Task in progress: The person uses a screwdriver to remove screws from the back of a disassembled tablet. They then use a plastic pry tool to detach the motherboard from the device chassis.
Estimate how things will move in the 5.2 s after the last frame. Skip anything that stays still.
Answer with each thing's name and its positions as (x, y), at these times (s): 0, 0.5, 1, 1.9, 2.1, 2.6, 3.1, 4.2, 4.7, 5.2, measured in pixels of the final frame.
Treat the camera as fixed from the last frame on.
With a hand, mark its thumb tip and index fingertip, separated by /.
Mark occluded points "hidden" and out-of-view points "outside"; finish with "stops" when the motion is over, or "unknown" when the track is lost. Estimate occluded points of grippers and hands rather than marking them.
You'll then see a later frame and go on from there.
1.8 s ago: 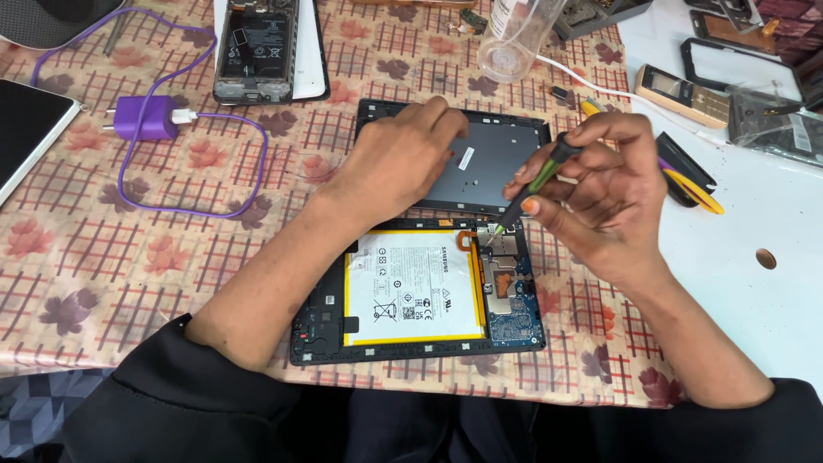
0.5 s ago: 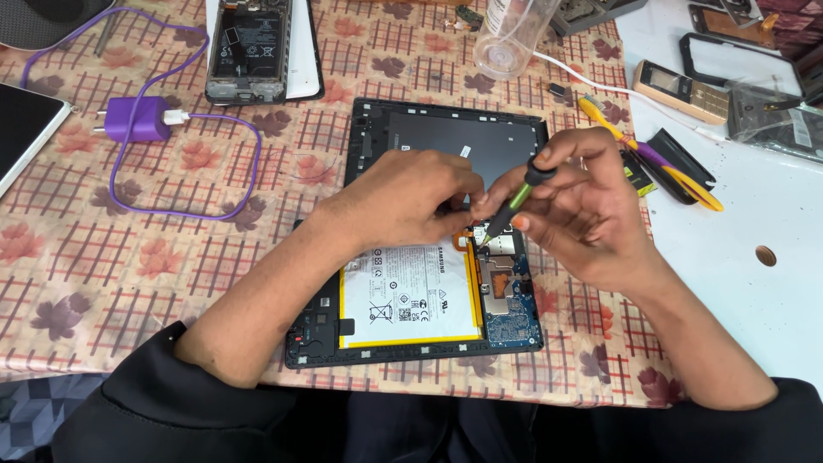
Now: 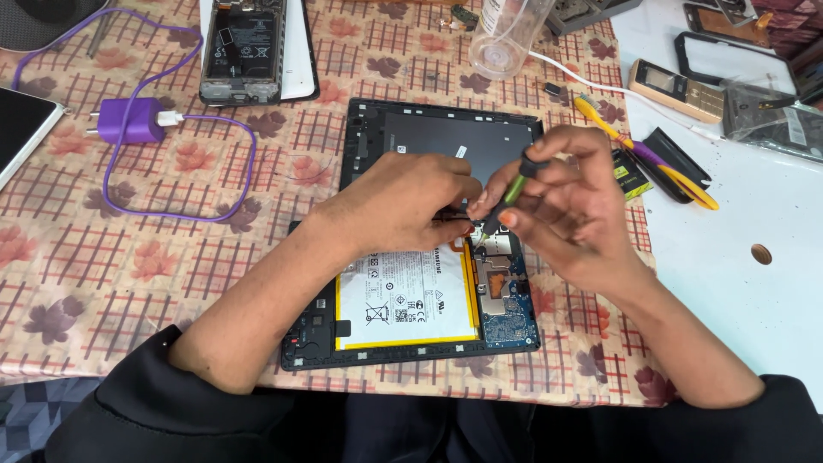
green and black precision screwdriver: (507, 201) (509, 205) (510, 201) (508, 199) (509, 199) (521, 184) (565, 162) (578, 154) (526, 191) (517, 193)
left hand: (465, 234)/(465, 208) (466, 234)/(468, 217) (469, 240)/(469, 219) (466, 242)/(472, 232) (467, 242)/(472, 233) (468, 251)/(474, 241) (465, 240)/(478, 227) (473, 243)/(481, 225) (465, 239)/(464, 229) (469, 244)/(467, 235)
right hand: (497, 212)/(530, 151) (506, 217)/(535, 162) (508, 218)/(538, 157) (500, 225)/(536, 160) (501, 220)/(544, 155) (519, 206)/(563, 134) (553, 181)/(627, 101) (560, 169)/(645, 91) (512, 210)/(573, 137) (501, 218)/(554, 143)

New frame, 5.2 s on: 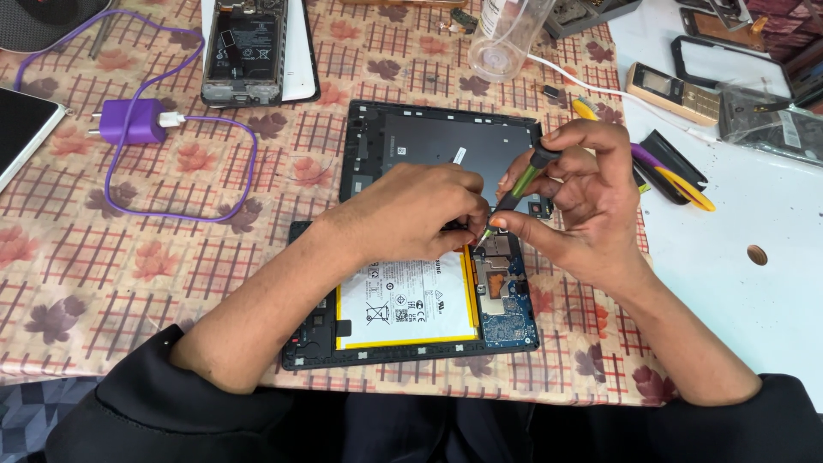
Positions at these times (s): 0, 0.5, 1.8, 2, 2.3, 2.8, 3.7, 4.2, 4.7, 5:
green and black precision screwdriver: (516, 194) (507, 197) (526, 192) (553, 181) (539, 207) (539, 208) (543, 210) (550, 211) (547, 203) (536, 207)
left hand: (468, 245)/(466, 236) (469, 245)/(469, 236) (469, 254)/(468, 243) (463, 228)/(465, 224) (440, 180)/(446, 170) (471, 212)/(473, 201) (497, 259)/(486, 238) (494, 257)/(494, 246) (492, 249)/(494, 236) (491, 242)/(501, 215)
right hand: (500, 219)/(553, 145) (502, 227)/(542, 155) (533, 197)/(577, 140) (545, 192)/(595, 136) (530, 219)/(566, 164) (529, 219)/(568, 159) (528, 234)/(584, 169) (558, 211)/(590, 156) (550, 211)/(585, 148) (539, 216)/(562, 160)

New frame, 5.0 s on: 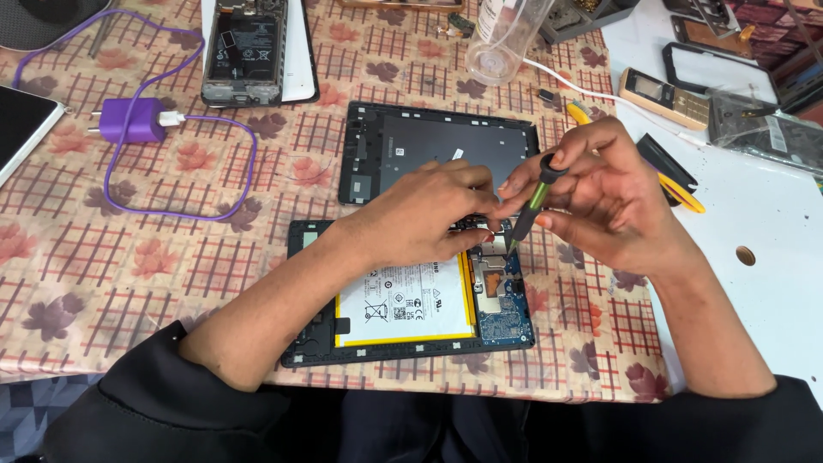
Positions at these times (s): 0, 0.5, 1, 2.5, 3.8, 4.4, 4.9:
green and black precision screwdriver: (531, 208) (540, 211) (536, 205) (646, 118) (639, 125) (561, 175) (511, 225)
left hand: (487, 243)/(497, 217) (482, 241)/(483, 231) (485, 247)/(491, 235) (500, 260)/(491, 246) (457, 201)/(494, 198) (438, 156)/(437, 143) (442, 174)/(456, 154)
right hand: (534, 218)/(557, 162) (549, 222)/(569, 166) (548, 208)/(582, 157) (644, 125)/(740, 76) (639, 127)/(730, 72) (540, 191)/(521, 140) (487, 288)/(449, 201)

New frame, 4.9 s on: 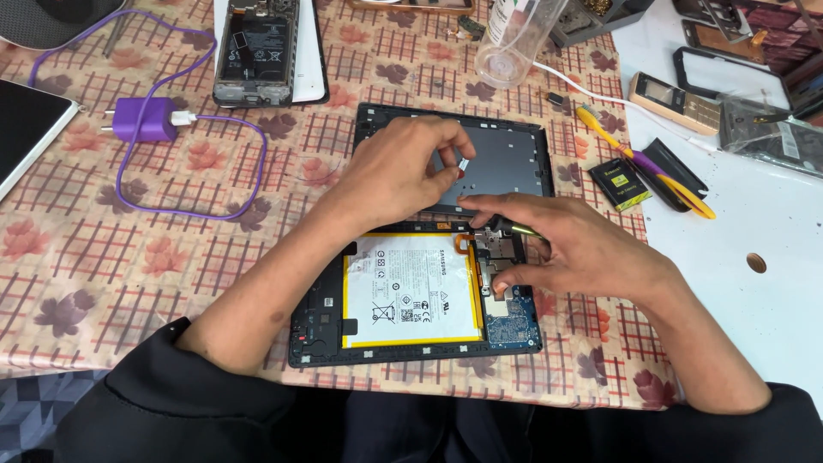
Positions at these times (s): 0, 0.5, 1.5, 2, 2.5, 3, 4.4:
green and black precision screwdriver: (518, 228) (518, 230) (550, 214) (543, 218) (567, 198) (552, 292) (516, 333)
left hand: (449, 176)/(464, 156) (463, 184)/(473, 172) (467, 254)/(468, 228) (469, 256)/(462, 229) (467, 255)/(465, 240) (478, 268)/(491, 246) (473, 255)/(492, 250)
right hand: (493, 291)/(456, 203) (495, 292)/(461, 203) (516, 263)/(490, 188) (521, 268)/(488, 184) (560, 157)/(561, 132) (578, 290)/(582, 270) (520, 373)/(522, 367)

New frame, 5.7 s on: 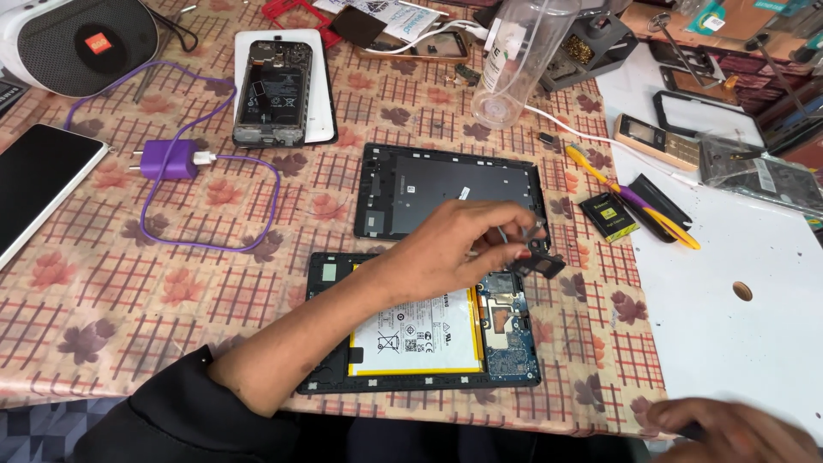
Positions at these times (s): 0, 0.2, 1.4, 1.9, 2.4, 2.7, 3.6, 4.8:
green and black precision screwdriver: (694, 432) (637, 353) (636, 325) (630, 319) (635, 304) (565, 260) (500, 239) (507, 245)
small black and metal motherboard cover: (538, 260) (559, 322) (587, 296) (586, 291) (583, 292) hidden hidden hidden
left hand: (520, 255)/(524, 237) (535, 308)/(553, 290) unknown
right hand: (694, 411)/(800, 391) (596, 338)/(639, 296) (615, 309)/(627, 325) (608, 306)/(618, 304) (614, 298)/(627, 289) (547, 265)/(542, 247) (499, 249)/(492, 226) (507, 254)/(497, 230)

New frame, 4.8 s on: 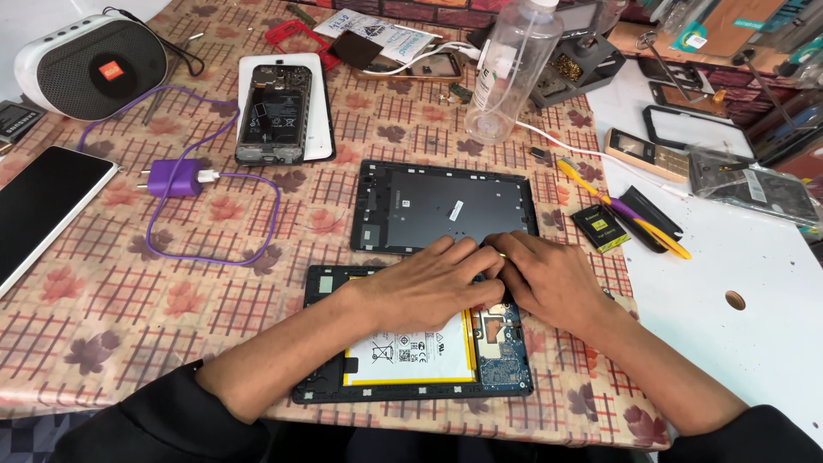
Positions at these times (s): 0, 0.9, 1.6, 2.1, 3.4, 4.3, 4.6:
green and black precision screwdriver: (504, 257) (504, 256) (588, 225) (570, 243) stops
left hand: (461, 290)/(482, 300) (467, 303)/(478, 299) (464, 334)/(460, 322) (460, 338)/(460, 327) (462, 341)/(460, 326) (471, 344)/(460, 323) (472, 334)/(474, 316)
right hand: (505, 266)/(495, 242) (503, 266)/(498, 244) (579, 238)/(580, 209) (517, 340)/(501, 299) (514, 424)/(502, 301) (530, 337)/(527, 277) (560, 257)/(576, 233)

